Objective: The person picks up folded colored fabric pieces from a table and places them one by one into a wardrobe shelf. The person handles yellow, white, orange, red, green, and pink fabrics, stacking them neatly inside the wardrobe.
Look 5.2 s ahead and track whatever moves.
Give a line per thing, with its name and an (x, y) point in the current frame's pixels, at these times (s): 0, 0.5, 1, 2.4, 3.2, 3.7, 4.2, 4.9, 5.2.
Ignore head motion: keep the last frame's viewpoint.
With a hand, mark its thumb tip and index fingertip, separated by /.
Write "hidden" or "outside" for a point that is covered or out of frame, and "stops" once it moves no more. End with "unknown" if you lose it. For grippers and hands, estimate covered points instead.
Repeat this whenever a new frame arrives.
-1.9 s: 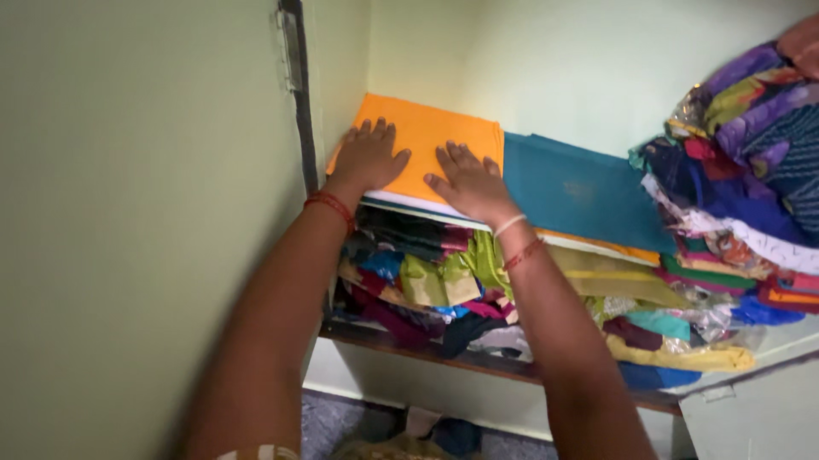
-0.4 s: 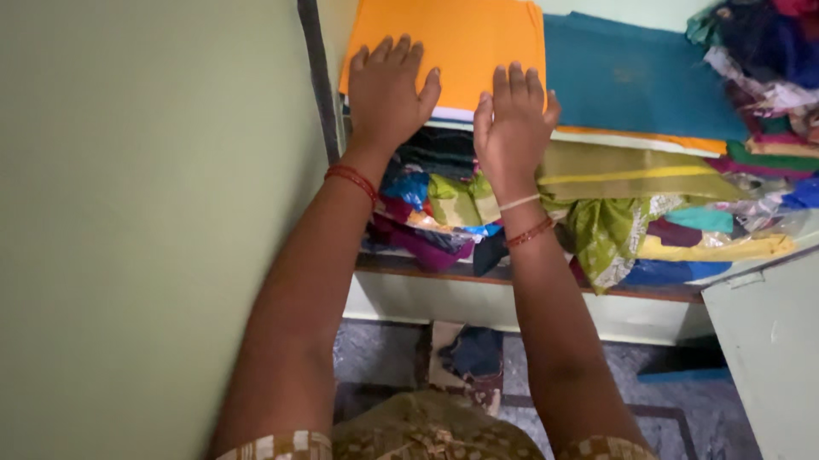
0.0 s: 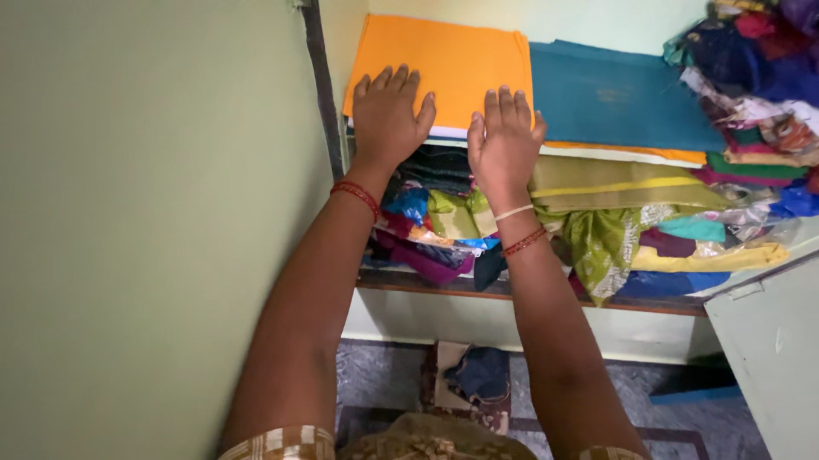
left hand: (428, 96)/(412, 73) (441, 107)/(426, 85) (448, 157)/(426, 124) unknown
right hand: (478, 116)/(492, 94) (491, 129)/(506, 104) (567, 228)/(612, 177) unknown

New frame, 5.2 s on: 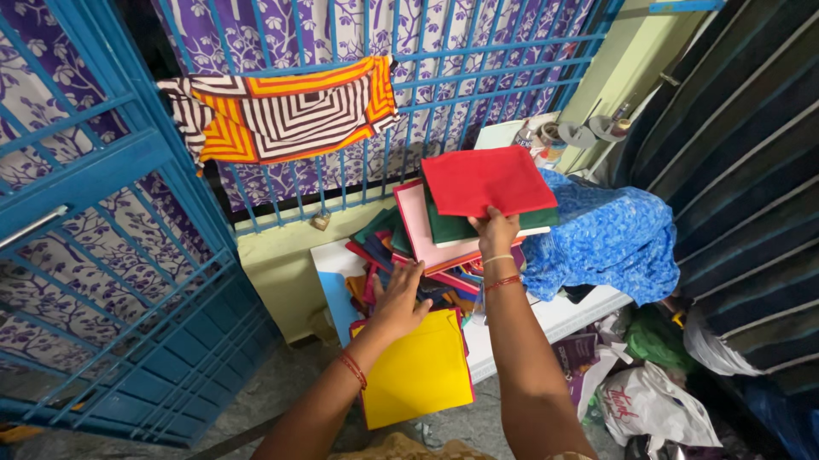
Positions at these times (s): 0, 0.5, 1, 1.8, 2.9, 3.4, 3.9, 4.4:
folded red fabric: (488, 181) (475, 192) (421, 236) (121, 454) hidden hidden hidden hidden
left hand: (430, 303)/(419, 262) (437, 276)/(423, 252) (388, 274)/(388, 257) outside unknown
right hand: (490, 206)/(502, 194) (482, 226)/(494, 209) (451, 275)/(452, 259) (218, 385)/(213, 369) unknown

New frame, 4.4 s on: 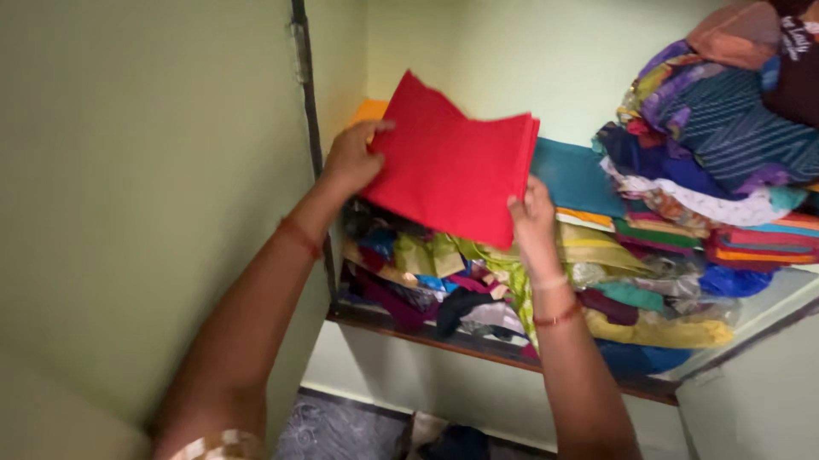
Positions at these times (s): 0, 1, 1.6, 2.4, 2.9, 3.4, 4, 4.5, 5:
folded red fabric: (447, 166) (413, 114) (412, 117) (398, 125) (398, 125) (398, 125) (398, 125) (398, 125) hidden
left hand: (375, 156)/(388, 126) (386, 114)/(385, 113) (388, 117)/(386, 116) (433, 136)/(407, 104) (425, 141)/(397, 109) (412, 141)/(388, 113) (423, 175)/(411, 147) (414, 219)/(393, 180) outside/(722, 457)
right hand: (511, 196)/(516, 174) (492, 136)/(490, 131) (489, 139)/(485, 136) (435, 145)/(462, 123) (442, 140)/(463, 118) (454, 145)/(467, 124) (439, 190)/(454, 165) (580, 384)/(622, 356) outside

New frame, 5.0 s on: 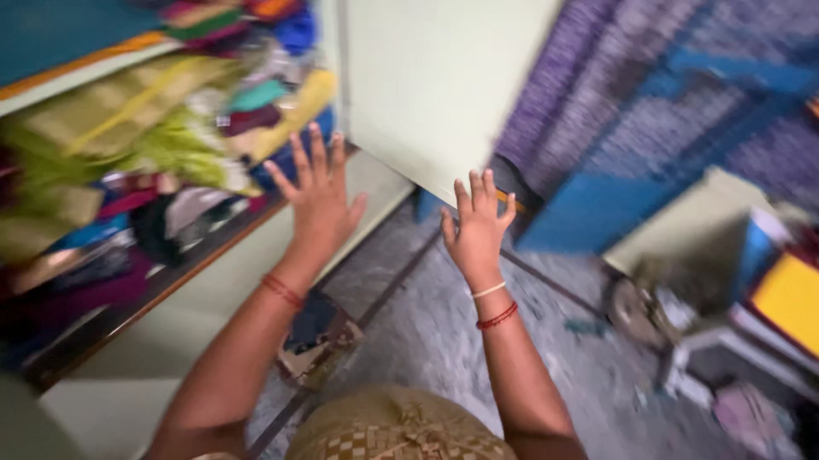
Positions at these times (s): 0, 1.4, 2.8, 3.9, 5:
left hand: (366, 197)/(334, 134) outside outside outside outside
right hand: (445, 212)/(460, 182) outside outside outside outside

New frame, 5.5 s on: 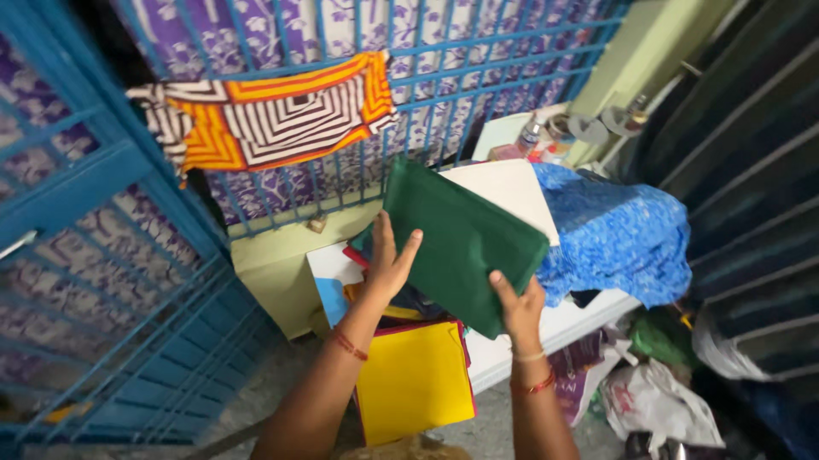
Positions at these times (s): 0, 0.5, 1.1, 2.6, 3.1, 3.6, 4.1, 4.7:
folded dark green fabric: (461, 245) (314, 283) outside outside outside hidden hidden hidden
left hand: (418, 235)/(383, 209) (285, 290)/(296, 274) outside outside outside unknown
right hand: (492, 275)/(500, 260) (372, 341)/(344, 313) outside outside outside unknown

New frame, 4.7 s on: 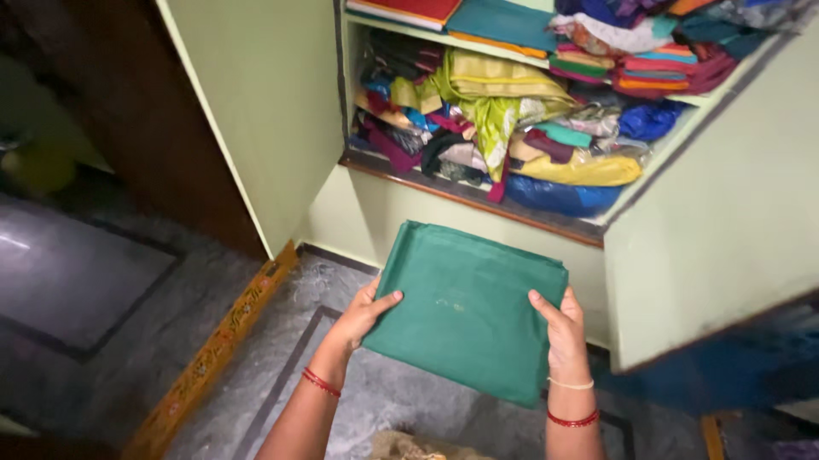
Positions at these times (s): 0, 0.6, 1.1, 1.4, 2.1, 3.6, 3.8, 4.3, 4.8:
folded dark green fabric: (466, 310) (442, 214) (474, 25) outside outside outside outside outside outside
left hand: (400, 294)/(405, 280) (383, 202)/(389, 194) (366, 17)/(368, 4) (347, 8)/outside (357, 5)/outside outside (430, 21)/outside (443, 32)/outside outside
right hand: (532, 293)/(538, 277) (496, 236)/(501, 217) (524, 71)/(534, 53) outside outside outside outside outside outside

